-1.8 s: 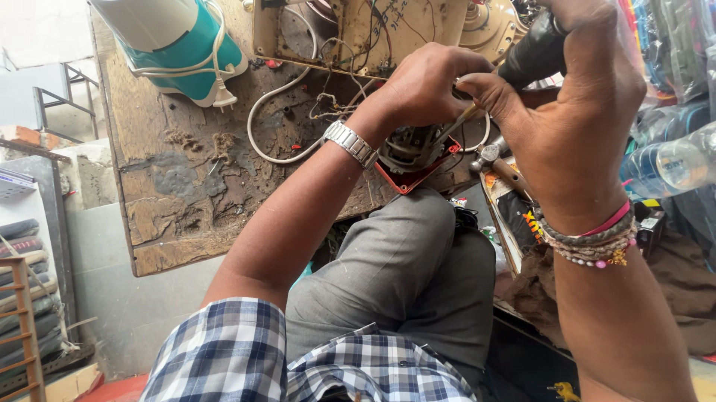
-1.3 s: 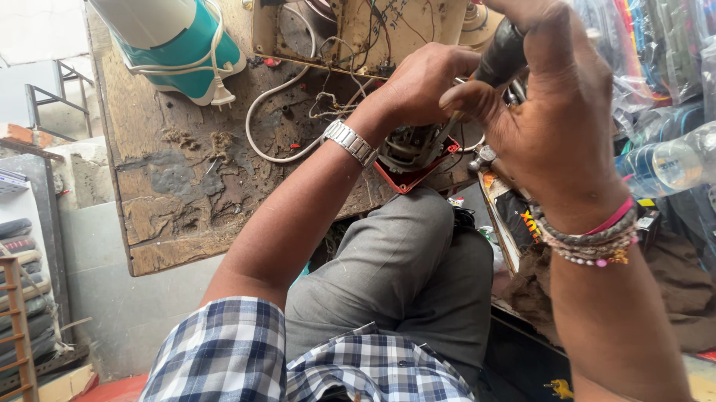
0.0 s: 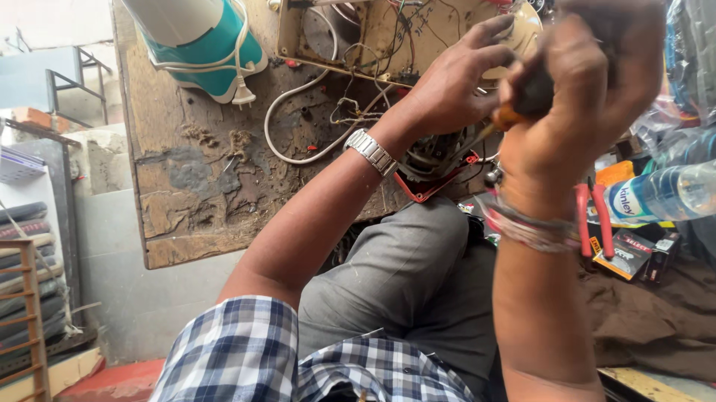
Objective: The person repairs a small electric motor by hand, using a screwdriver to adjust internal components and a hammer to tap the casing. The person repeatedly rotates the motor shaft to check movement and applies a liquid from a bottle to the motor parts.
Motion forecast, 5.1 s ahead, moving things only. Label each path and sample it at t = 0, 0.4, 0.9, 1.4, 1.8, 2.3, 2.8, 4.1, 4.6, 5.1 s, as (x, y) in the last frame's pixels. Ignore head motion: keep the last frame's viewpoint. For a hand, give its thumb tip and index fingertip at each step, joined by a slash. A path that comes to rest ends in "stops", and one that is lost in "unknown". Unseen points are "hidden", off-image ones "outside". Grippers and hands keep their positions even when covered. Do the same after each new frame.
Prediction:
screwdriver with black and orange handle: (509, 114) (500, 110) (510, 113) outside (472, 0) outside (454, 23) (450, 15) (483, 24) outside
electric motor on red base: (434, 156) (425, 141) (421, 149) (420, 131) (418, 122) (420, 123) (423, 132) (429, 141) stops
left hand: (509, 103)/(522, 58) (425, 37)/(435, 21) (419, 101)/(418, 79) (430, 152)/(419, 64) (426, 149)/(426, 80) (426, 149)/(425, 83) (427, 153)/(418, 76) (425, 156)/(418, 76) (404, 157)/(383, 128) (395, 152)/(396, 138)
right hand: (550, 54)/(531, 53) (486, 90)/(512, 54) (515, 105)/(536, 30) outside outside outside outside outside outside outside

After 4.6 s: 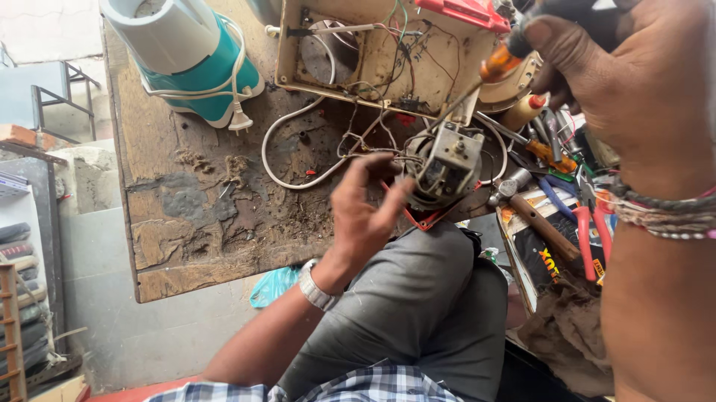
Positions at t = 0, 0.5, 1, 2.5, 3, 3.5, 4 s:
screwdriver with black and orange handle: (500, 60) (519, 11) (475, 145) (452, 123) (441, 115) (431, 119) (454, 110)
left hand: (412, 181)/(391, 152) (402, 173)/(402, 160) (407, 173)/(413, 161) (409, 178)/(413, 162) (405, 180)/(400, 160) (450, 197)/(400, 166) (441, 196)/(404, 168)
right hand: (528, 28)/(540, 30) (595, 25)/(588, 31) (480, 139)/(547, 56) (434, 131)/(463, 49) (428, 131)/(455, 29) (436, 112)/(458, 40) (438, 125)/(465, 33)

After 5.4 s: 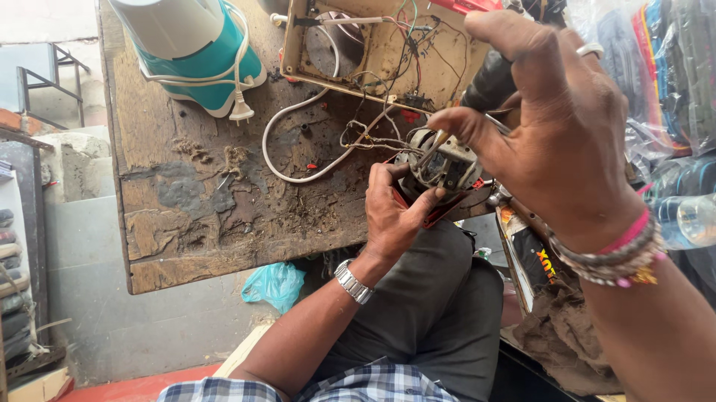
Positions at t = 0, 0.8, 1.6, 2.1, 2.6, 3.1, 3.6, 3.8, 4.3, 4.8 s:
screwdriver with black and orange handle: (468, 107) (626, 99) (601, 117) (602, 118) (591, 118) (584, 112) (594, 114) (592, 108) (569, 111) (581, 113)
electric motor on red base: (441, 168) (429, 152) (443, 169) (445, 170) (444, 170) (440, 171) stops
left hand: (441, 189)/(410, 170) (406, 150)/(410, 123) (504, 154)/(512, 142) (507, 154)/(517, 141) (505, 156)/(511, 146) (498, 157)/(505, 145) (496, 156)/(506, 143) (503, 164)/(515, 141) (514, 155)/(505, 137) (504, 152)/(500, 142)
right hand: (447, 121)/(485, 35) (669, 85)/(672, 71) (602, 120)/(662, 66) (607, 120)/(662, 58) (587, 109)/(650, 42) (572, 112)/(653, 34) (556, 113)/(661, 45) (567, 114)/(664, 30) (578, 114)/(648, 32) (573, 120)/(656, 33)

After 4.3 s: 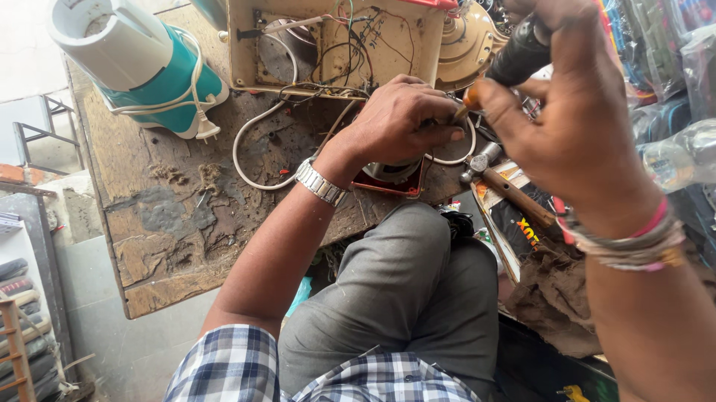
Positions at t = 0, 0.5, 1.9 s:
electric motor on red base: (393, 165) (393, 165) (410, 163)
left hand: (461, 140)/(451, 124) (452, 139)/(448, 129) (420, 160)/(446, 112)
right hand: (488, 93)/(531, 3) (481, 100)/(529, 5) (470, 82)/(501, 12)

